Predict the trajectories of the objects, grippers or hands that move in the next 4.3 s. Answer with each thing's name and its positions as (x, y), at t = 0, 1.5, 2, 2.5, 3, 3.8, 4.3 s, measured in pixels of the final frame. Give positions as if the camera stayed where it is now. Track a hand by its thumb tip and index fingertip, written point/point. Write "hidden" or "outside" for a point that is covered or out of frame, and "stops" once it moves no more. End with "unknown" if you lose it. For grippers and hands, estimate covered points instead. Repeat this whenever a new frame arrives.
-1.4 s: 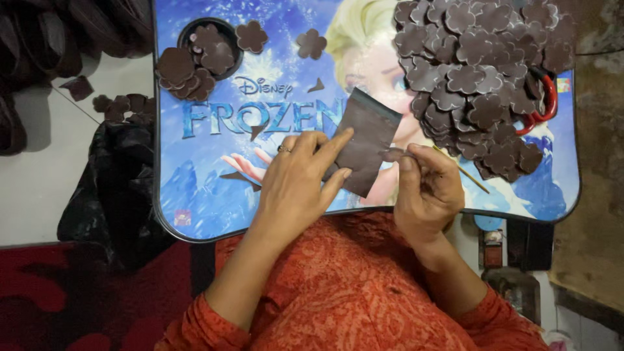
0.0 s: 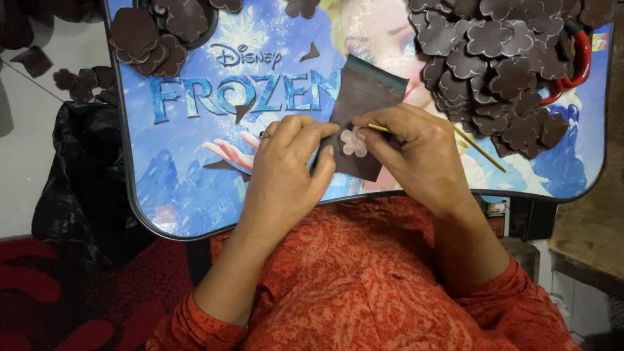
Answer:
pink flower template: (354, 142) (353, 129) (357, 133) (373, 144) (385, 147) (415, 155) (424, 159)
thin gold pen refill: (379, 128) (387, 137) (393, 139) (402, 149) (437, 153) (440, 168) (452, 174)
brown leather flower piece: (352, 146) (353, 133) (357, 137) (371, 144) (383, 149) hidden hidden
left hand: (326, 152)/(333, 133) (346, 144)/(339, 117) (351, 150)/(344, 120) (368, 161)/(376, 134) (373, 183)/(385, 147) (403, 187)/(411, 161) (412, 190)/(419, 163)
right hand: (363, 135)/(360, 118) (371, 138)/(375, 121) (374, 140)/(379, 123) (386, 149)/(391, 134) (438, 148)/(427, 145) (429, 162)/(426, 162) (438, 169)/(438, 170)

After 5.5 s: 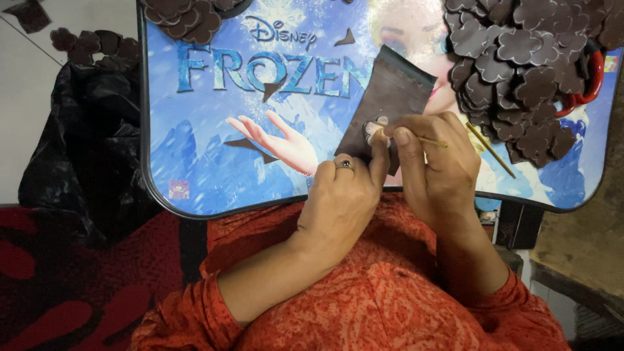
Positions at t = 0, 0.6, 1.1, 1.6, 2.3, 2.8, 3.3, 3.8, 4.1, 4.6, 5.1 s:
pink flower template: (378, 133) (396, 152) (408, 164) (414, 172) (425, 181) (435, 192) (444, 202) (450, 207) (456, 214) (464, 222) (466, 222)
thin gold pen refill: (417, 138) (433, 153) (448, 174) (458, 186) (463, 196) (464, 213) (470, 219) (472, 225) (472, 230) (478, 237) (482, 236)
brown leather flower piece: hidden hidden (407, 165) (413, 172) (424, 181) (434, 192) (443, 202) hidden hidden hidden hidden
left hand: (365, 172)/(374, 131) (380, 186)/(392, 150) (390, 198)/(406, 163) (396, 200)/(411, 170) (409, 208)/(424, 181) (419, 217)/(435, 192) (424, 218)/(442, 200) (437, 218)/(447, 207) (443, 223)/(452, 213) (451, 229)/(460, 220) (457, 230)/(465, 222)
right hand: (400, 129)/(397, 128) (424, 146)/(419, 148) (438, 168)/(436, 168) (447, 178)/(446, 182) (454, 190)/(453, 194) (458, 208)/(458, 212) (464, 214)/(463, 217) (465, 220)/(463, 221) (464, 226)/(464, 226) (471, 233)/(473, 233) (477, 232)/(478, 234)

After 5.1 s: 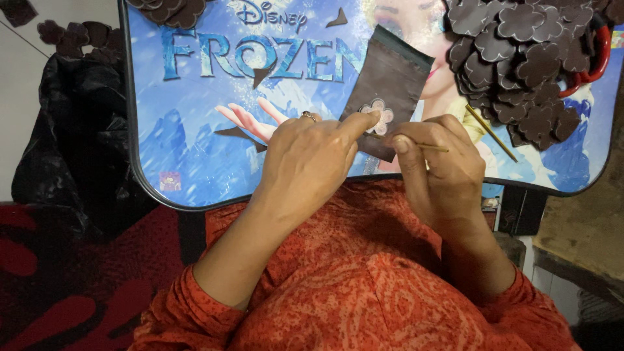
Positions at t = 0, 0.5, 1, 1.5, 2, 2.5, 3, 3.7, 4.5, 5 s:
pink flower template: (376, 116) (391, 127) (414, 155) (395, 145) (376, 162) (306, 128) (289, 127) (275, 97) hidden hidden
thin gold pen refill: (409, 143) (421, 153) (444, 179) (439, 147) (406, 153) (356, 94) (349, 100) (315, 95) (258, 86) (253, 87)
brown leather flower piece: hidden hidden hidden (393, 142) (379, 152) (322, 98) (320, 102) hidden hidden hidden
small bunch of brown leather flowers: (167, 9) (167, 9) (167, 9) (167, 9) (167, 9) (167, 9) (167, 9) (167, 9) outside outside
left hand: (357, 139)/(373, 116) (365, 146)/(383, 123) (391, 170)/(408, 151) (390, 156)/(387, 130) (367, 154)/(356, 145) (315, 143)/(302, 118) (300, 139)/(292, 130) (274, 106)/(270, 100) outside (64, 18)/outside
right hand: (399, 135)/(401, 139) (406, 142)/(405, 147) (435, 169)/(434, 173) (438, 154)/(432, 147) (396, 160)/(400, 143) (338, 114)/(349, 88) (338, 111)/(350, 96) (384, 95)/(397, 78) (253, 85)/(253, 65) (245, 84)/(248, 65)

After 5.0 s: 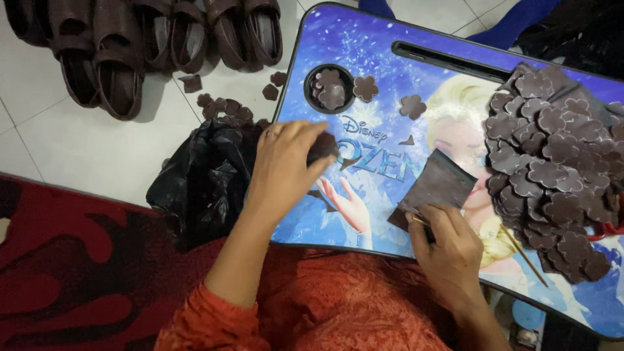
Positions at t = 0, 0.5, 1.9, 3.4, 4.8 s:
pink flower template: hidden hidden (442, 223) (416, 220) (420, 217)
thin gold pen refill: (419, 220) (416, 225) hidden (444, 223) (445, 228)
brown leather flower piece: hidden hidden (395, 184) (415, 222) (420, 219)
small bunch of brown leather flowers: (322, 148) (325, 173) (337, 161) stops
left hand: (332, 162)/(322, 123) (330, 186)/(324, 156) (386, 188)/(379, 182) (399, 221)/(401, 211) (413, 227)/(412, 207)
right hand: (413, 216)/(421, 209) (408, 219)/(416, 212) (448, 231)/(448, 226) (427, 225)/(429, 214) (426, 233)/(437, 214)

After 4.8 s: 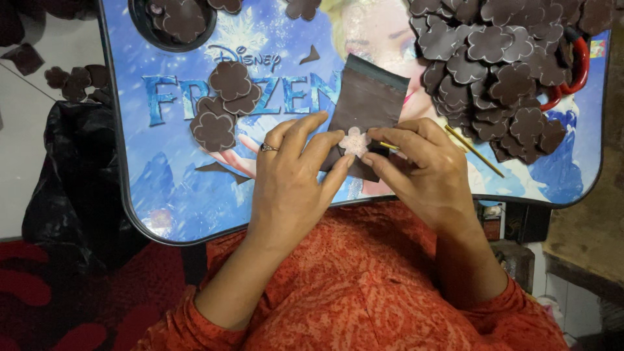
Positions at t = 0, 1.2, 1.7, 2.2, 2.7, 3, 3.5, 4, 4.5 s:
thin gold pen refill: (389, 145) (389, 142) (390, 142) (444, 147) (377, 155) (376, 157) (375, 155) (373, 146) (375, 139)
left hand: (348, 160)/(338, 135) (349, 159)/(339, 130) (350, 160)/(345, 128) (345, 178)/(353, 139) (341, 184)/(344, 147) (340, 184)/(344, 146) (340, 183)/(344, 142) stops
right hand: (368, 159)/(374, 131) (366, 161)/(374, 128) (367, 158)/(375, 127) (442, 132)/(414, 134) (363, 149)/(360, 150) (360, 150)/(358, 153) (359, 147)/(357, 150) (355, 137)/(352, 143) (361, 131)/(361, 135)

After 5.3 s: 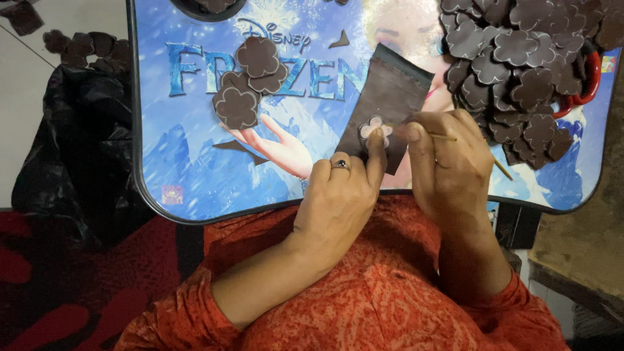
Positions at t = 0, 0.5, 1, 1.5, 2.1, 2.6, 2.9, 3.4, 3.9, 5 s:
pink flower template: (375, 131) (376, 129) (376, 129) (377, 128) (379, 129) (380, 129) (379, 129) (380, 129) (378, 129) (363, 116)
thin gold pen refill: (423, 134) (432, 133) (426, 142) (429, 145) (420, 153) (413, 157) (411, 155) (414, 153) (408, 154) (445, 130)
left hand: (359, 172)/(371, 128) (363, 175)/(373, 128) (365, 168)/(376, 122) (364, 166)/(373, 122) (361, 164)/(377, 122) (355, 151)/(377, 126) (355, 147)/(376, 124) (358, 142)/(373, 127) (358, 140)/(373, 125) (364, 120)/(357, 108)
right hand: (412, 123)/(408, 127) (423, 121)/(417, 124) (417, 134)/(414, 141) (418, 133)/(415, 140) (410, 143)/(405, 148) (398, 147)/(396, 151) (395, 146)/(394, 152) (403, 144)/(401, 148) (391, 142)/(391, 146) (436, 132)/(431, 126)

